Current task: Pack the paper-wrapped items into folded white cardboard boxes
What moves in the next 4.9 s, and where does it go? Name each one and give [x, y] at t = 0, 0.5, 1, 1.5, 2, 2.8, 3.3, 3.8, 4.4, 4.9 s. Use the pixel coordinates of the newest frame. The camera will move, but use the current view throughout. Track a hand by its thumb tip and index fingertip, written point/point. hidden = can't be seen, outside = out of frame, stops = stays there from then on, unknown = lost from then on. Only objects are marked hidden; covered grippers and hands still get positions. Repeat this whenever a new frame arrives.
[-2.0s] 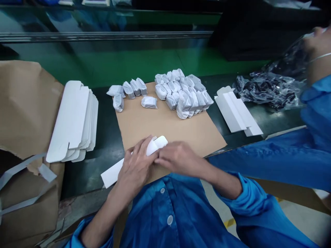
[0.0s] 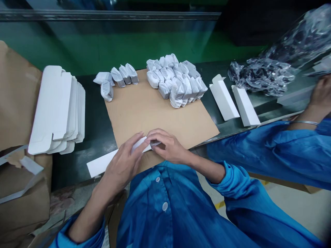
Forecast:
white cardboard box: [120, 158] [170, 138] [221, 113] stops
white cardboard box: [45, 109] [45, 109] [34, 99] [46, 103] [140, 145] [157, 142] [144, 136] hidden [191, 154] [173, 148]
left hand: [140, 153]/[149, 142] [159, 154]/[166, 142] [87, 126]/[66, 107] [64, 137]/[52, 121] [120, 140]/[120, 143] [126, 138]/[127, 131] [159, 139]/[122, 112] [164, 151]/[139, 125] [170, 144]/[151, 121] [166, 146]/[141, 114]
right hand: [154, 144]/[147, 141] [183, 126]/[174, 104] [210, 91]/[203, 83] [94, 137]/[98, 119] [158, 150]/[154, 126] [170, 139]/[163, 129] [150, 146]/[147, 117] [152, 153]/[140, 132] [160, 129]/[156, 122] [159, 138]/[155, 137]

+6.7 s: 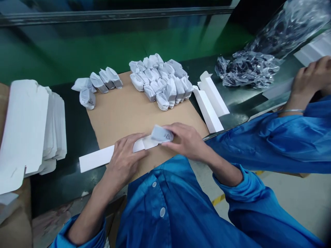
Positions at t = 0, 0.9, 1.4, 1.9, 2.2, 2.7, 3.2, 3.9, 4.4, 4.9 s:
white cardboard box: [116, 154] [204, 135] [203, 105] [224, 106] stops
white cardboard box: [17, 134] [17, 134] [17, 134] [13, 125] [26, 127] [144, 151] [145, 150] [122, 156] [134, 172] [135, 169]
left hand: [140, 151]/[148, 153] [150, 159]/[153, 148] [82, 166]/[53, 153] [31, 148]/[21, 138] [56, 152]/[41, 138] [110, 147]/[107, 139] [115, 155]/[116, 150] [138, 147]/[110, 127] [144, 157]/[133, 143] [147, 156]/[122, 132]
right hand: [161, 142]/[160, 129] [197, 114]/[182, 107] [202, 127]/[195, 116] [194, 121]/[189, 106] [86, 161]/[89, 138] [149, 158]/[143, 145] [152, 155]/[139, 139] [133, 174]/[127, 140] [128, 136]/[135, 139] [129, 151]/[131, 147]

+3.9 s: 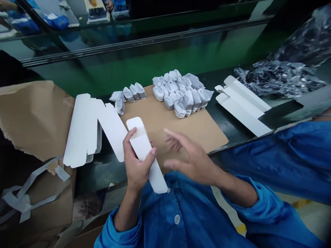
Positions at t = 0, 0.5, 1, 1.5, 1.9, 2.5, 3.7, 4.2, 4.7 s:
white cardboard box: [146, 154] [159, 168] [159, 164] [161, 165] [156, 168] [154, 164] [162, 149] stops
paper-wrapped item: [140, 90] [140, 90] [140, 90] [140, 90] [140, 90] [145, 93] [182, 128] [182, 154] hidden
left hand: [160, 147]/[138, 130] [163, 158]/[155, 145] [166, 157]/[148, 134] [167, 158]/[155, 137] [165, 153]/[151, 133] [147, 137]/[143, 131] [175, 161]/[182, 163] [176, 163]/[180, 163] [175, 160]/[178, 161]
right hand: [156, 169]/[152, 140] [156, 136]/[159, 139] [155, 148]/[155, 146] [160, 154]/[158, 153] [155, 150]/[149, 148] [150, 100]/[146, 99] [187, 134]/[184, 125] [189, 156]/[179, 150] [179, 159]/[175, 138]

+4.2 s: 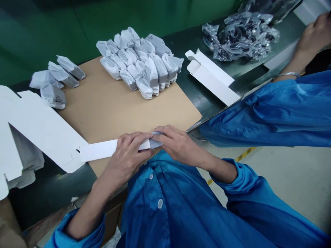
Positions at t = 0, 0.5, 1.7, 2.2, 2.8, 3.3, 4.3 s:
white cardboard box: [118, 148] [111, 150] [209, 86] stops
white cardboard box: [51, 131] [51, 131] [59, 122] [99, 139] [127, 151] [107, 117] [112, 168]
left hand: [148, 153]/[153, 151] [146, 150]/[151, 150] [87, 141]/[64, 136] [103, 174]/[18, 175] [98, 162]/[100, 151] [72, 184]/[27, 141] [130, 148]/[104, 137]
right hand: [161, 142]/[150, 138] [149, 149]/[141, 125] [184, 94]/[184, 79] [105, 137]/[105, 133] [137, 157]/[114, 139] [134, 131]/[125, 110] [93, 148]/[100, 136]

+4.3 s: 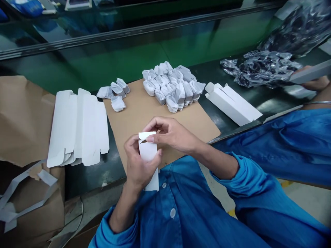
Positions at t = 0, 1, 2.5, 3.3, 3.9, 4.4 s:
white cardboard box: [149, 160] [148, 172] [146, 149] [142, 149] [228, 117] [232, 107]
white cardboard box: [95, 129] [95, 129] [95, 129] [95, 129] [94, 126] [87, 123]
paper-wrapped item: [118, 103] [118, 103] [177, 144] hidden hidden hidden
left hand: [158, 149]/[145, 136] [157, 153]/[144, 135] [157, 151]/[170, 151] [153, 150]/[168, 145] [112, 141]/[89, 129] [89, 141]/[71, 126]
right hand: [144, 140]/[145, 134] [151, 154]/[137, 154] [178, 148]/[171, 140] [168, 145]/[163, 128] [225, 89]/[222, 90] [220, 110]/[217, 104]

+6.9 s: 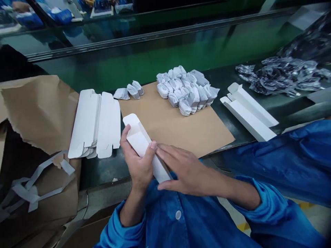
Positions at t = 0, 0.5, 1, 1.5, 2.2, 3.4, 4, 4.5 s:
white cardboard box: [147, 152] [161, 162] [157, 161] [152, 164] [150, 158] [152, 150] [157, 150] [239, 126]
white cardboard box: [108, 125] [108, 125] [108, 125] [108, 125] [108, 125] [108, 125] [108, 125] [115, 131]
paper-wrapped item: [122, 94] [122, 94] [122, 94] [122, 94] hidden [177, 146] hidden hidden
left hand: [157, 143]/[129, 127] [164, 153]/[155, 142] [163, 152]/[142, 127] [162, 151]/[148, 126] [143, 130]/[138, 128] [168, 153]/[173, 157] [172, 154]/[182, 145] [138, 158]/[127, 140]
right hand: [155, 170]/[150, 142] [165, 116]/[166, 128] [152, 141]/[152, 139] [156, 149]/[146, 140] [109, 89]/[104, 85] [182, 145]/[173, 142] [179, 142]/[175, 127] [234, 109]/[225, 98]

